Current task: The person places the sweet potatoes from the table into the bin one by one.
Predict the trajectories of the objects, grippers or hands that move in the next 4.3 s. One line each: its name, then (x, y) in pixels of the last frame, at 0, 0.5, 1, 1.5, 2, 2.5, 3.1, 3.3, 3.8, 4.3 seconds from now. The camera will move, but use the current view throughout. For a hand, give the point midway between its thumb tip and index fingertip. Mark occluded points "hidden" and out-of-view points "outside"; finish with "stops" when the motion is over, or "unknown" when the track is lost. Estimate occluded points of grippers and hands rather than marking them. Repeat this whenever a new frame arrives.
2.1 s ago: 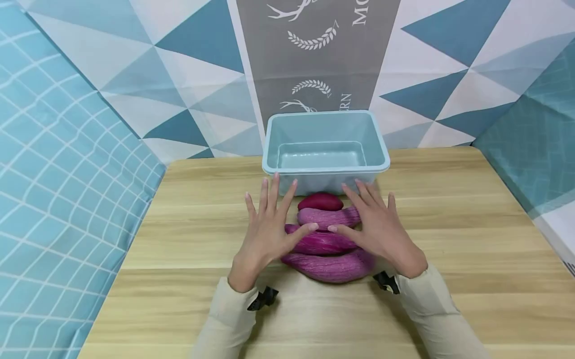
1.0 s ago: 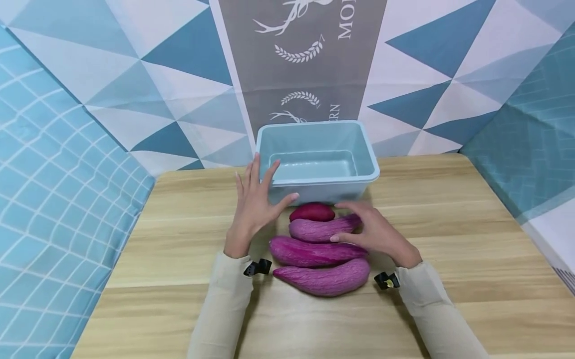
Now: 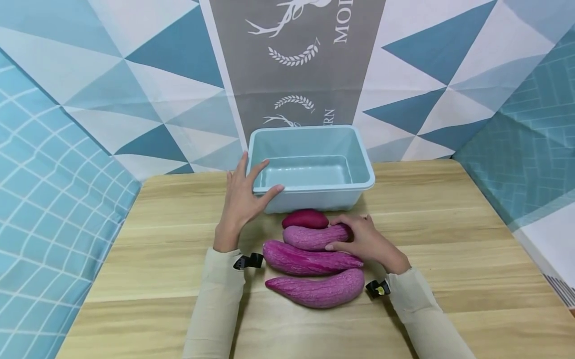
pale purple eggplant-like vegetable: (316, 237) (316, 237) (317, 238) (314, 237) (312, 232) (311, 227) (311, 225) (310, 225) (313, 214) (312, 203)
right hand: (323, 238) (320, 240) (322, 239) (321, 240) (320, 234) (321, 229) (321, 228) (321, 227) (326, 215) (324, 203)

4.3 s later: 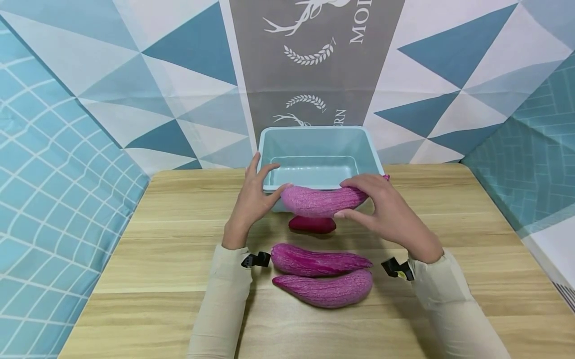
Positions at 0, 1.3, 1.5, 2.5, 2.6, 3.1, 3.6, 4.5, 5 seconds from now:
pale purple eggplant-like vegetable: (326, 201) (315, 168) (315, 167) (312, 177) (314, 178) (329, 181) stops
right hand: (337, 203) (323, 170) (322, 169) (319, 172) (320, 170) (321, 170) (321, 187) (321, 207) (312, 229)

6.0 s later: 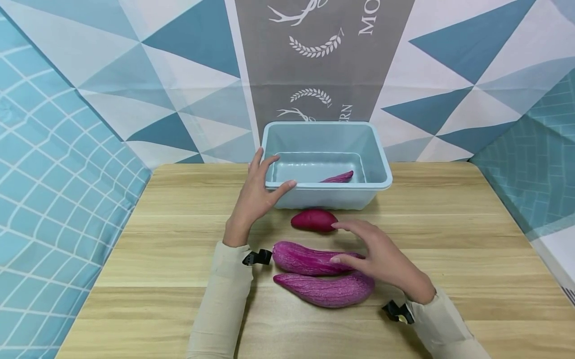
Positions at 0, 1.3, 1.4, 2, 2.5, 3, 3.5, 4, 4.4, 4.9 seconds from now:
dark magenta eggplant-like vegetable: (318, 260) (318, 260) (318, 260) (319, 261) (318, 255) (319, 254) (318, 252) (319, 248) (319, 242) (321, 232)
right hand: (329, 244) (319, 259) (319, 259) (317, 260) (318, 261) (318, 260) (317, 258) (318, 254) (321, 248) (324, 239)

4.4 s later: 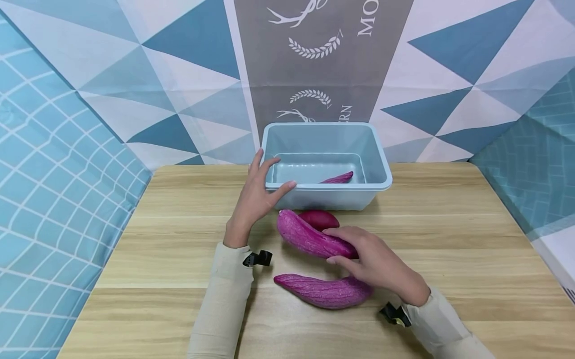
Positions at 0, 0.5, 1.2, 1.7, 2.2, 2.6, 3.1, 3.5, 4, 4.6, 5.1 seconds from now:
dark magenta eggplant-like vegetable: (319, 242) (320, 233) (319, 220) (316, 207) (314, 194) (318, 182) (318, 169) (317, 160) (313, 158) (315, 170) (315, 170)
right hand: (321, 248) (323, 240) (323, 226) (320, 214) (317, 201) (320, 188) (320, 174) (318, 164) (314, 162) (319, 156) (322, 164)

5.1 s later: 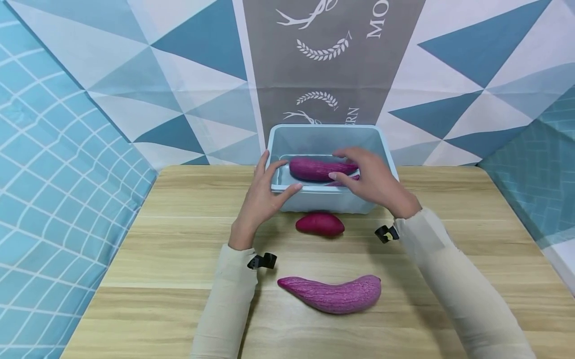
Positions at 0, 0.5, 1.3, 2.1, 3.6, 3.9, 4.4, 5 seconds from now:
curved streaked purple eggplant-like vegetable: (332, 298) (332, 298) (332, 298) (332, 298) (332, 295) (331, 294) (333, 288) (336, 271)
right hand: (328, 166) (328, 182) (327, 240) (320, 273) (318, 301) (318, 299) (320, 292) (323, 274)

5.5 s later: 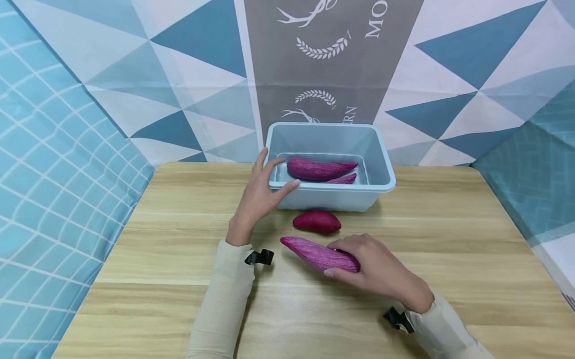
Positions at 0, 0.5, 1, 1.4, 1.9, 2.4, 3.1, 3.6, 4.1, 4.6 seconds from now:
curved streaked purple eggplant-like vegetable: (335, 260) (339, 249) (339, 238) (349, 212) (345, 188) (342, 174) (336, 161) (331, 166) (329, 174) (337, 176)
right hand: (321, 265) (325, 252) (326, 241) (337, 216) (335, 192) (331, 178) (324, 166) (320, 169) (319, 175) (323, 208)

